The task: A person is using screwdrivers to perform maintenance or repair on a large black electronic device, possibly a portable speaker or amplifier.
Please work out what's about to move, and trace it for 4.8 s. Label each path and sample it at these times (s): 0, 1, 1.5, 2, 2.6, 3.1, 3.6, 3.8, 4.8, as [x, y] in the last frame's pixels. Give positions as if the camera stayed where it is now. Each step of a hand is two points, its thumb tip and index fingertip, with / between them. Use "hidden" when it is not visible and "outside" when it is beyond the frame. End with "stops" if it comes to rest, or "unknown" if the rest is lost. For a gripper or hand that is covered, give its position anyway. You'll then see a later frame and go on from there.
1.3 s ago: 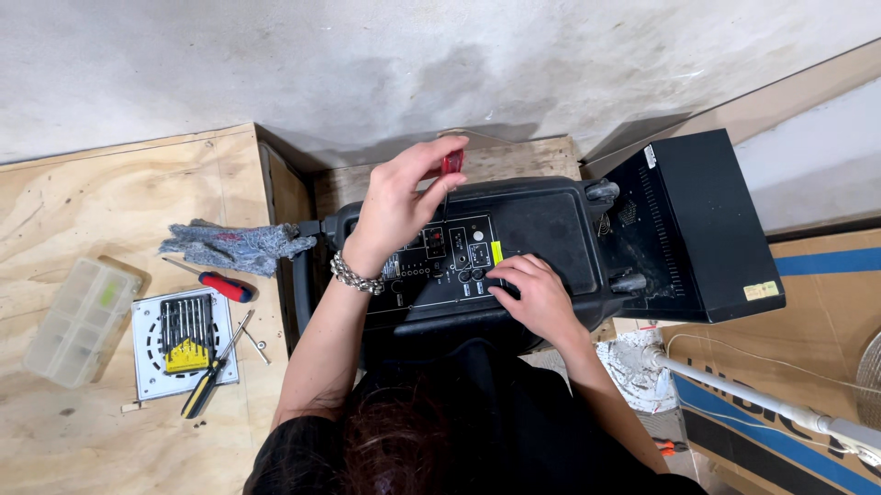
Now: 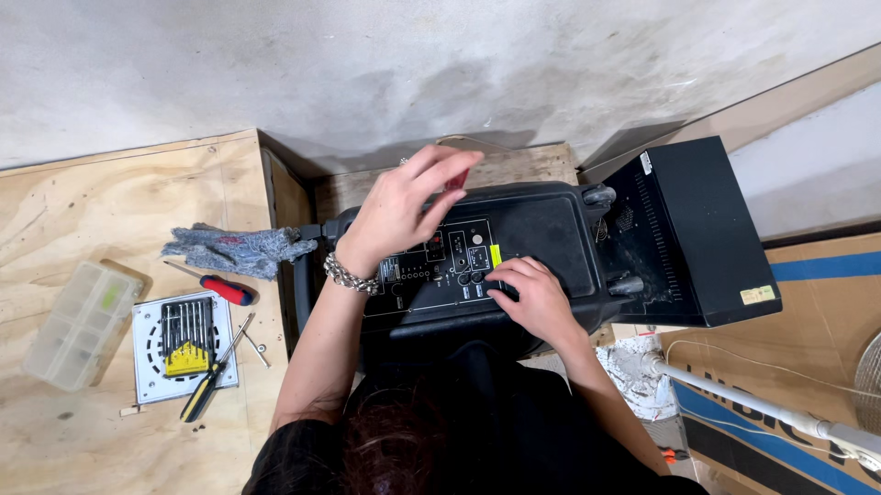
left hand: [465, 183]/[474, 153] [461, 190]/[480, 164] [452, 177]/[467, 146] [457, 179]/[470, 145] [459, 183]/[477, 154] [460, 184]/[482, 157] [454, 177]/[468, 148] [455, 173]/[457, 139] [469, 185]/[475, 157]

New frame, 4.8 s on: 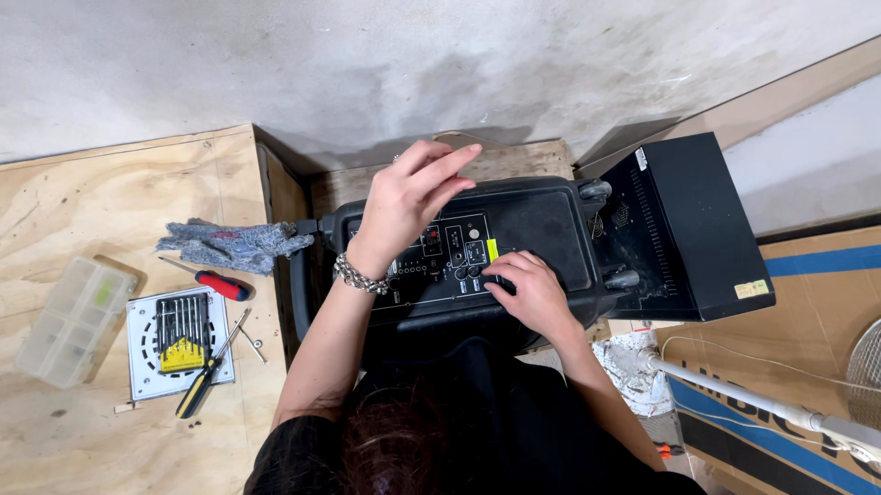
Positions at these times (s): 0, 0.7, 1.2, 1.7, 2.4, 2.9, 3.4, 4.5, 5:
screwdriver with translucent red handle: [442, 183] [454, 176] [443, 170] [445, 177] [366, 225] [343, 315] stops
left hand: [466, 178]/[472, 150] [456, 175]/[480, 141] [450, 162]/[467, 129] [460, 179]/[464, 158] [378, 242]/[360, 240] [348, 347]/[316, 349] [352, 343]/[323, 343] [355, 339]/[329, 338] [355, 338]/[330, 338]
right hand: [488, 284]/[486, 275] [487, 283]/[486, 276] [487, 284]/[486, 275] [488, 284]/[486, 275] [481, 266]/[479, 257] [439, 228]/[450, 219] [441, 225]/[449, 215] [440, 228]/[438, 215] [443, 220]/[440, 218]

